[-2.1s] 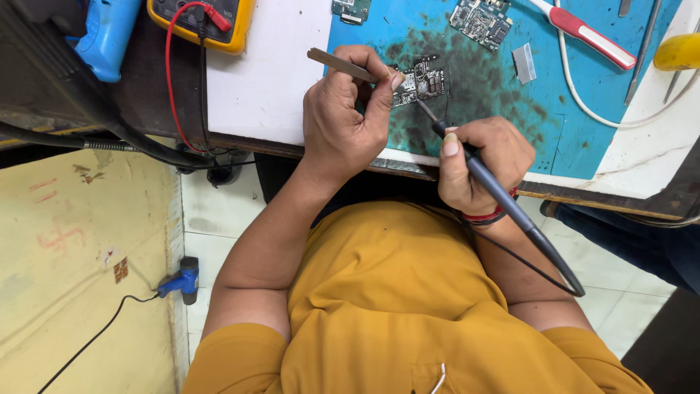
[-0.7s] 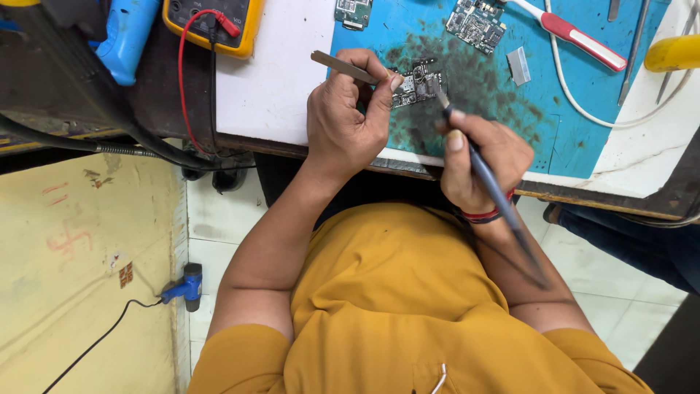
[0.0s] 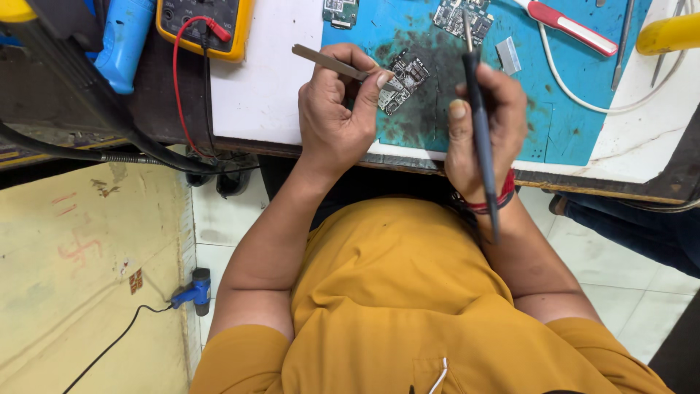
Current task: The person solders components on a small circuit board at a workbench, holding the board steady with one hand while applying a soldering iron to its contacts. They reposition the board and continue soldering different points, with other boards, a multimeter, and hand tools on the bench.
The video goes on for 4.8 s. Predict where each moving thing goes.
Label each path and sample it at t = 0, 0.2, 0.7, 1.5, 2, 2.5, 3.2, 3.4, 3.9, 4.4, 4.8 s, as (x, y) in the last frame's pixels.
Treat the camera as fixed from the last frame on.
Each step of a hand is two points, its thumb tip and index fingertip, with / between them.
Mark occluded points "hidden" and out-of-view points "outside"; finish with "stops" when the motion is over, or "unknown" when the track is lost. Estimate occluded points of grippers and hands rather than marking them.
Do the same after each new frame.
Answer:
dark blue soldering iron: (480, 126) (485, 155) (480, 169) stops
left hand: (385, 71)/(369, 63) (387, 76)/(371, 68) (391, 77)/(374, 74) stops
right hand: (453, 103)/(482, 72) (456, 128)/(466, 114) (447, 136)/(453, 133) stops

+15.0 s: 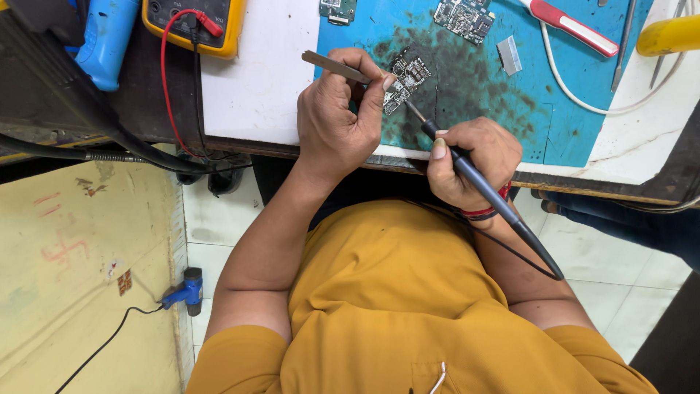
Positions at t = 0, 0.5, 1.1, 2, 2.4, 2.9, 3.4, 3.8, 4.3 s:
dark blue soldering iron: (469, 173) (471, 173) (466, 174) (438, 121) (467, 135) (479, 163) (475, 165) (476, 166) (458, 157)
metal tweezers: (345, 70) (345, 70) (343, 69) (342, 69) (340, 71) (345, 72) (344, 74) (344, 75) (323, 71)
left hand: (389, 74)/(374, 72) (391, 74)/(374, 75) (388, 74)/(373, 74) (386, 72)/(372, 71) (385, 74)/(370, 68) (389, 76)/(374, 74) (387, 77)/(372, 73) (388, 75)/(373, 74) (370, 65)/(356, 61)
right hand: (439, 137)/(448, 136) (440, 136)/(448, 135) (438, 137)/(447, 137) (422, 106)/(428, 72) (444, 109)/(472, 83) (446, 131)/(454, 126) (445, 133)/(450, 130) (445, 134)/(452, 133) (437, 125)/(437, 109)

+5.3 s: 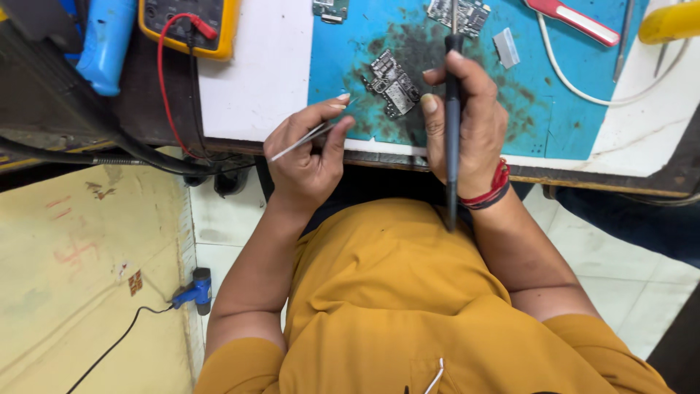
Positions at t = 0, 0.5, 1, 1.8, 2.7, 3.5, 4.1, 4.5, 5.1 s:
dark blue soldering iron: (453, 109) (497, 138) (488, 147) (491, 151) (494, 152) (488, 152) (485, 150) (481, 143) (461, 122)
metal tweezers: (306, 139) (326, 74) (340, 76) (341, 75) (341, 73) (340, 73) (340, 71) (342, 72) (334, 78)
left hand: (351, 116)/(335, 105) (377, 73)/(364, 64) (383, 74)/(370, 70) (384, 74)/(372, 75) (385, 72)/(373, 73) (385, 72)/(371, 71) stops
right hand: (429, 89)/(455, 50) (456, 101)/(463, 98) (451, 110)/(459, 119) (451, 110)/(460, 121) (452, 111)/(463, 122) (450, 109)/(459, 121) (447, 109)/(458, 121) (449, 108)/(448, 96) (428, 102)/(444, 67)

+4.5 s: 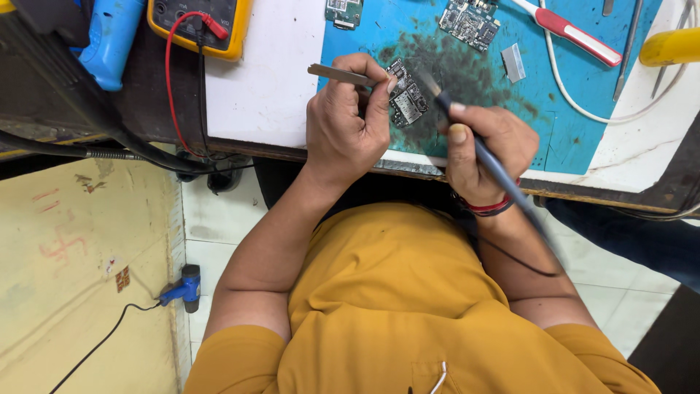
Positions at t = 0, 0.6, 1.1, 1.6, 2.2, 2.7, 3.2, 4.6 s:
dark blue soldering iron: (485, 153) (465, 132) (426, 123) (489, 142) (504, 158) (497, 163) (498, 165) (498, 171)
metal tweezers: (349, 77) (341, 82) (329, 87) (354, 89) (361, 90) stops
left hand: (392, 79)/(378, 76) (389, 81)/(374, 76) (378, 81)/(361, 75) (400, 88)/(389, 86) stops
right hand: (454, 117)/(454, 106) (434, 110)/(451, 77) (394, 120)/(420, 67) (455, 119)/(472, 102) (462, 121)/(465, 122) (457, 129)/(464, 124) (457, 130)/(463, 127) (454, 138)/(463, 134)

